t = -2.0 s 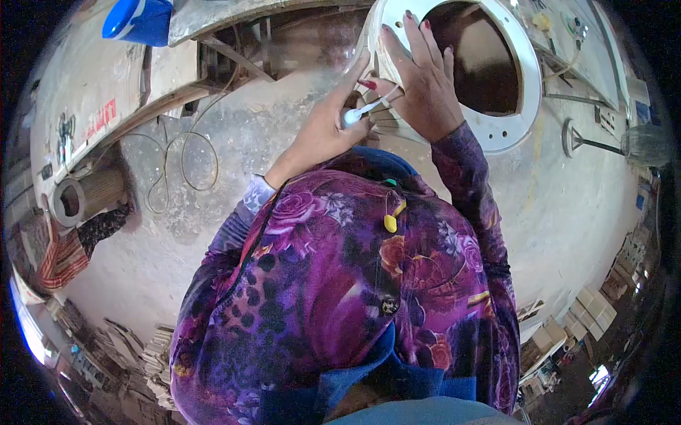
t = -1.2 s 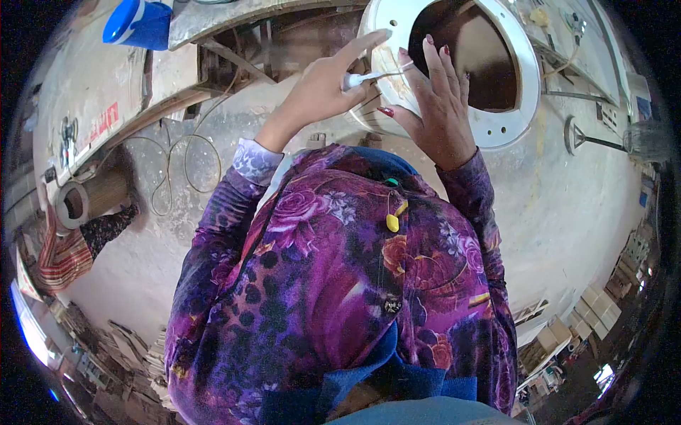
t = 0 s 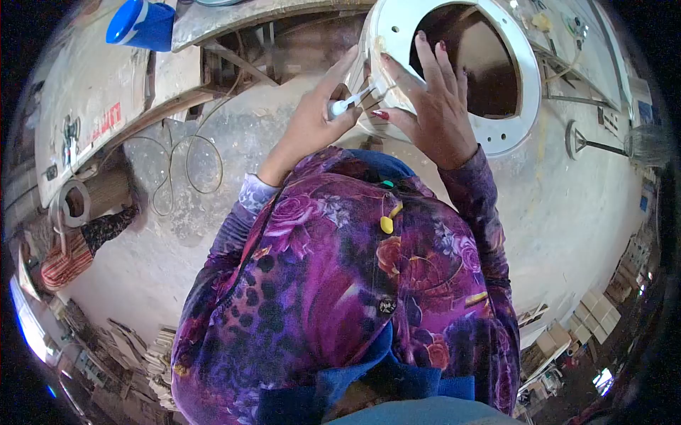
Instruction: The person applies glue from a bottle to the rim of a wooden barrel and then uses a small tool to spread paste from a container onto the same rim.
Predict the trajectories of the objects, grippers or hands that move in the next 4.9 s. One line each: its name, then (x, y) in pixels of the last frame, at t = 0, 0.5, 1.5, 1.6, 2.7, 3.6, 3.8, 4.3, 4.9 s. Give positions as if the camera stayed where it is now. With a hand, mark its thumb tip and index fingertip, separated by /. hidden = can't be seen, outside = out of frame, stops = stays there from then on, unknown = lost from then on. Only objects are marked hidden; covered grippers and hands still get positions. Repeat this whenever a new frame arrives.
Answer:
white glue bottle with long nozzle: (339, 107) (344, 102) (355, 91) (339, 93) (351, 114) (316, 105) (319, 106) (340, 54) (355, 104)
left hand: (356, 114)/(353, 51) (360, 109)/(360, 46) (369, 97)/(393, 47) (356, 99)/(368, 41) (364, 117)/(378, 58) (335, 108)/(330, 50) (337, 110)/(333, 52) (361, 70)/(379, 16) (368, 111)/(384, 53)
right hand: (382, 111)/(381, 58) (383, 88)/(390, 32) (393, 119)/(402, 64) (397, 122)/(413, 63) (390, 130)/(406, 66) (369, 83)/(378, 25) (369, 84)/(382, 25) (394, 119)/(413, 56) (388, 127)/(396, 64)

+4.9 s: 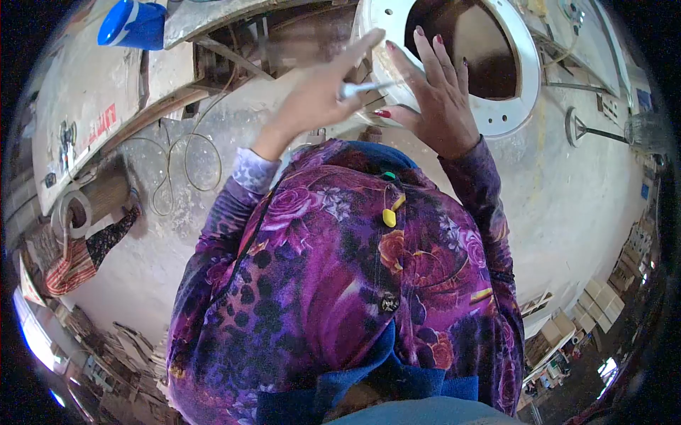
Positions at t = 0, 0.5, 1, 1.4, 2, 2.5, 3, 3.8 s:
white glue bottle with long nozzle: (350, 89) (368, 103) (362, 87) (322, 85) (295, 102) (294, 101) (300, 147) (293, 66)
left hand: (364, 96)/(377, 37) (373, 111)/(397, 56) (359, 95)/(399, 48) (343, 89)/(350, 28) (319, 106)/(313, 51) (318, 104)/(313, 49) (316, 157)/(310, 103) (304, 73)/(300, 51)
right hand: (384, 112)/(389, 47) (400, 141)/(412, 77) (404, 141)/(409, 84) (399, 121)/(415, 59) (395, 139)/(398, 79) (364, 92)/(384, 27) (369, 76)/(383, 13) (416, 164)/(411, 139)

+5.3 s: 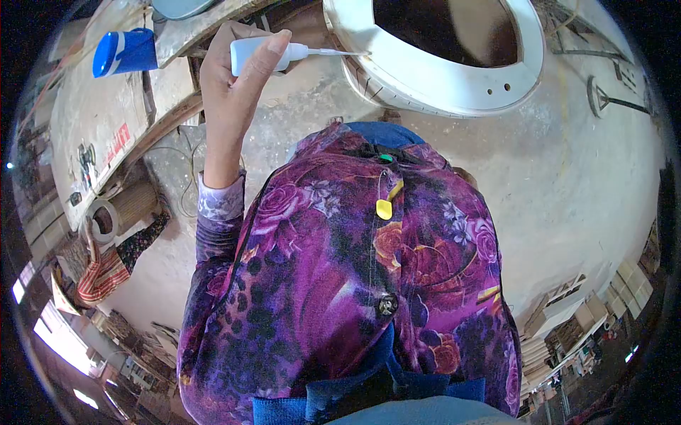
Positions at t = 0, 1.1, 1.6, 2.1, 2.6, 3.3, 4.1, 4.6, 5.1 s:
white glue bottle with long nozzle: (266, 54) (248, 43) (244, 35) (242, 27) (241, 18) (241, 55) (162, 150) (202, 104) (283, 91)
left hand: (285, 40)/(277, 40) (261, 27)/(254, 30) (257, 17)/(248, 26) (252, 9)/(243, 19) outside/(240, 13) (228, 44)/(252, 41) (150, 150)/(172, 134) (182, 111)/(207, 83) (253, 83)/(277, 75)
right hand: (441, 174)/(447, 167) (444, 173)/(449, 168) (445, 174)/(450, 169) (445, 172)/(447, 168) (448, 173)/(451, 170) (444, 148)/(447, 145) (426, 140)/(430, 134) (425, 172)/(429, 165) (456, 185)/(457, 180)

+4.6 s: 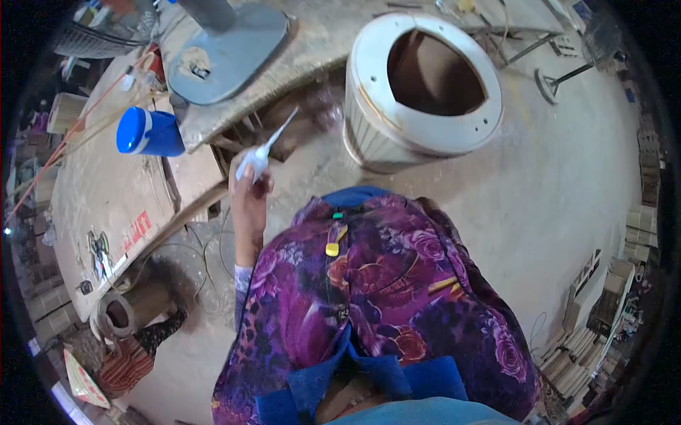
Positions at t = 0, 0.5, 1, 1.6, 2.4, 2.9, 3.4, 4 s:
white glue bottle with long nozzle: (255, 163) (318, 147) (351, 167) (349, 152) (321, 127) (346, 122) (529, 102) (496, 93)
left hand: (245, 165)/(255, 149) (296, 143)/(305, 140) (337, 158)/(334, 165) (344, 142)/(336, 149) (314, 119)/(310, 124) (321, 134)/(327, 120) (530, 115)/(512, 94) (494, 103)/(486, 90)
right hand: (409, 206)/(410, 201) (438, 209)/(438, 206) (453, 203)/(452, 202) (462, 205)/(461, 203) (468, 203)/(467, 199) (480, 187)/(477, 180) (497, 129)/(485, 127) (492, 98)/(474, 87)

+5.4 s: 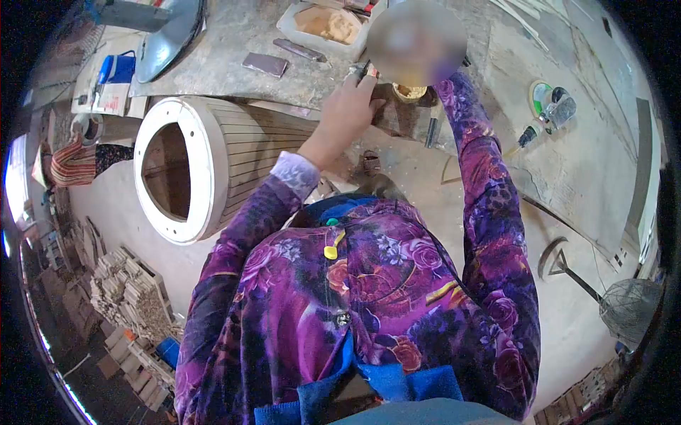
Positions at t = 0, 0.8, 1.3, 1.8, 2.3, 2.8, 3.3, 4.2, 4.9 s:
small metal putty knife: (364, 71) (342, 114) (348, 121) (317, 132) (216, 169) (199, 198) (190, 217) (203, 227) (221, 212)
small round cup of yellow paste: (410, 90) (410, 90) (410, 90) (404, 89) (249, 144) (195, 200) (190, 211) (197, 163) (211, 131)
left hand: (371, 98)/(369, 80) (326, 141)/(332, 124) (338, 138)/(342, 117) (305, 142)/(307, 131) (207, 181)/(200, 170) (182, 215)/(183, 211) (185, 229)/(185, 220) (199, 245)/(195, 232) (214, 227)/(216, 214)
right hand: (398, 54)/(403, 31) (420, 120)/(417, 104) (352, 127)/(360, 124) (396, 100)/(416, 69) (272, 143)/(253, 109) (224, 184)/(191, 174) (217, 201)/(187, 182) (213, 169)/(202, 129) (215, 137)/(211, 105)

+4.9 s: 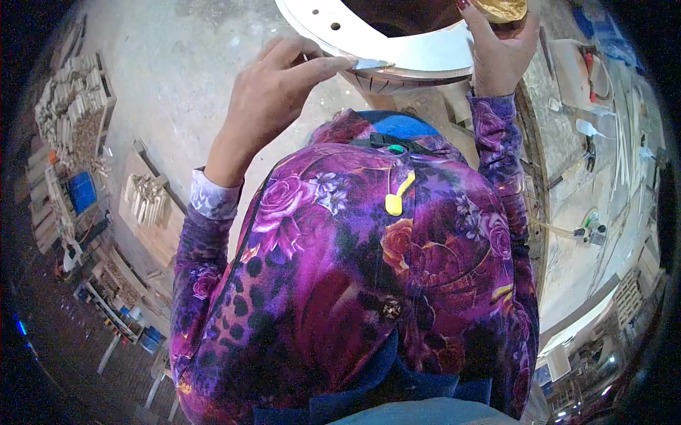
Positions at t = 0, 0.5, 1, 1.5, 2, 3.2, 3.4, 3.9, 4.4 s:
small metal putty knife: (360, 64) (382, 77) (367, 57) (399, 76) (396, 67) (411, 72) (424, 78) (426, 92) (387, 62)
small round cup of yellow paste: (500, 6) (515, 17) (519, 19) (526, 30) (516, 24) (500, 19) (501, 16) stops
left hand: (317, 72)/(350, 60) (331, 85)/(366, 74) (319, 72)/(352, 60) (354, 75)/(383, 67) (365, 102)/(386, 71) (402, 111)/(406, 79) (406, 113)/(410, 85) (394, 123)/(404, 92) (342, 85)/(371, 63)
right hand: (463, 2)/outside (479, 11)/outside (484, 15)/(524, 4) (493, 23)/(536, 13) (485, 23)/(529, 7) (473, 36)/outside (476, 30)/outside (477, 29)/outside (479, 24)/outside

